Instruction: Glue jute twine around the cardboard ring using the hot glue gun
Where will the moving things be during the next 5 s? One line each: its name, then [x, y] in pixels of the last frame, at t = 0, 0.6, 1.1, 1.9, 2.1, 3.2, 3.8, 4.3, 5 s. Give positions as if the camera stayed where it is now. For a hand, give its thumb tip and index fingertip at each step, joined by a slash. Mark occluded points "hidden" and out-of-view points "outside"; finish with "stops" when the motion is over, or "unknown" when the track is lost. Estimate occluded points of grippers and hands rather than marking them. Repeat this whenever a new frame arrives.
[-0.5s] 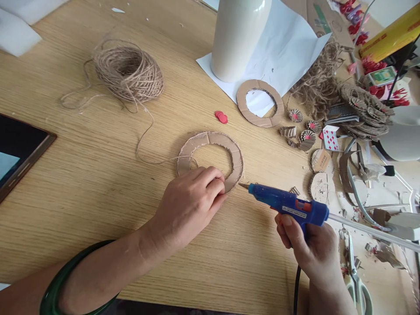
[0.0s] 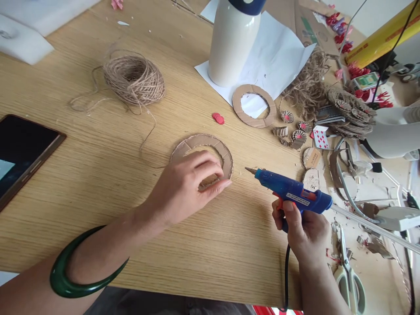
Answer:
blue hot glue gun: [293, 192] [281, 193] [278, 196] [273, 196] stops
cardboard ring edged with twine: [201, 162] [198, 164] [198, 165] [197, 165] [197, 166] [195, 170] stops
left hand: [229, 181]/[224, 180] [222, 186]/[221, 180] [220, 184]/[219, 187] [217, 182]/[215, 187] [219, 188]/[215, 188] [216, 182]/[215, 189] stops
right hand: [284, 201]/[278, 215] [272, 203]/[273, 217] [270, 205]/[272, 222] [267, 205]/[271, 225] [267, 205]/[271, 223] [264, 203]/[267, 220] [262, 202]/[263, 216] [262, 203]/[267, 222] [263, 203]/[262, 214]

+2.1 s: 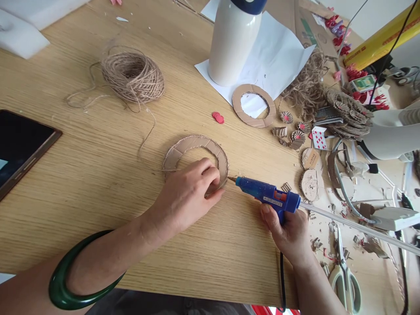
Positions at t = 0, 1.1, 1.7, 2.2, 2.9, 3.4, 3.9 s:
right hand: [265, 204]/[269, 222] [262, 202]/[265, 219] [260, 201]/[261, 215] [260, 202]/[265, 221] [261, 202]/[261, 213] [262, 203]/[262, 219] [263, 205]/[267, 227]

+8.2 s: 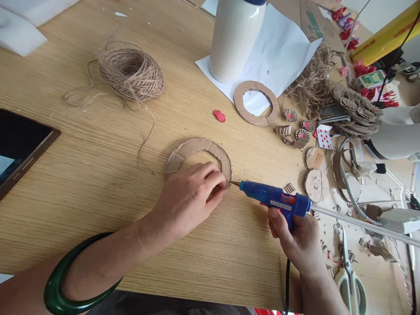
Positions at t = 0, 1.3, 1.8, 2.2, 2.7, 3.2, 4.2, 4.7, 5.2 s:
blue hot glue gun: [278, 199] [281, 199] [278, 199] [280, 199] [286, 196] [297, 192] [282, 197] [285, 196] [281, 193]
left hand: [221, 187]/[220, 189] [222, 186]/[220, 189] [221, 186]/[220, 189] [221, 185]/[220, 188] [221, 186]/[220, 189] [220, 185]/[220, 189] [224, 197]/[225, 181] [214, 191]/[220, 185] [210, 187]/[223, 177]
right hand: [270, 208]/[275, 228] [271, 208]/[278, 232] [269, 209]/[277, 235] [270, 208]/[278, 234] [274, 207]/[270, 214] [283, 200]/[271, 208] [272, 206]/[265, 207] [273, 206]/[265, 208] [271, 203]/[265, 205]

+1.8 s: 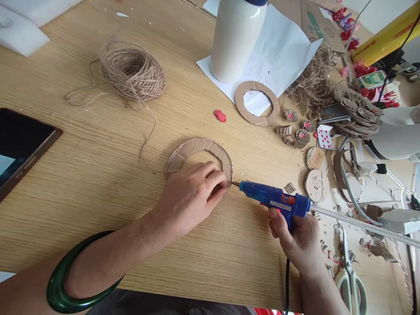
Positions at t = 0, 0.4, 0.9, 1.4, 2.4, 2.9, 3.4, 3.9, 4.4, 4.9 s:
blue hot glue gun: [278, 199] [280, 198] [286, 196] [297, 192] [283, 196] [285, 196] [281, 193] [286, 195] [284, 195] [281, 195]
cardboard ring edged with twine: [199, 168] [199, 168] [199, 168] [199, 168] [201, 164] [202, 162] [201, 165] [198, 177] [203, 182] [202, 181]
left hand: [222, 185]/[221, 188] [222, 185]/[221, 188] [221, 185]/[220, 188] [221, 185]/[220, 188] [225, 196]/[226, 181] [214, 191]/[221, 185] [211, 187]/[224, 177] [224, 186]/[236, 171] [228, 190]/[224, 173] [231, 201]/[222, 204]
right hand: [269, 208]/[277, 234] [270, 208]/[279, 233] [274, 206]/[270, 214] [283, 200]/[272, 207] [272, 206]/[265, 207] [274, 206]/[266, 208] [271, 203]/[265, 205] [274, 204]/[266, 206] [273, 204]/[265, 206] [271, 203]/[264, 204]

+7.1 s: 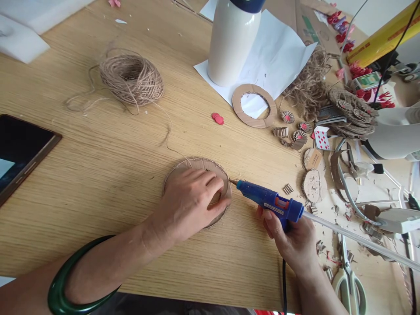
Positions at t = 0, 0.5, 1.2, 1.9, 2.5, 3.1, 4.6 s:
left hand: [225, 194]/[218, 195] [226, 200]/[217, 196] [226, 211]/[218, 196] [224, 207]/[217, 196] [224, 207]/[216, 196] [224, 203]/[216, 197] [224, 203]/[218, 195]
right hand: [262, 212]/[260, 212] [263, 212]/[264, 222] [261, 211]/[262, 215] [262, 212]/[264, 219] [263, 212]/[264, 218] [263, 211]/[263, 216] [266, 215]/[269, 224]

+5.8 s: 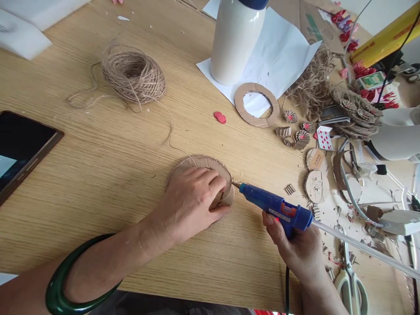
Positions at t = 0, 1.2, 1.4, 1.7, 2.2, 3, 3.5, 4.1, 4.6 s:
right hand: [265, 215]/[266, 221] [267, 213]/[272, 230] [267, 211]/[272, 227] [268, 213]/[273, 229] [267, 213]/[271, 227] [265, 211]/[268, 225] [264, 211]/[269, 225] [268, 211]/[268, 219] [269, 211]/[269, 220]

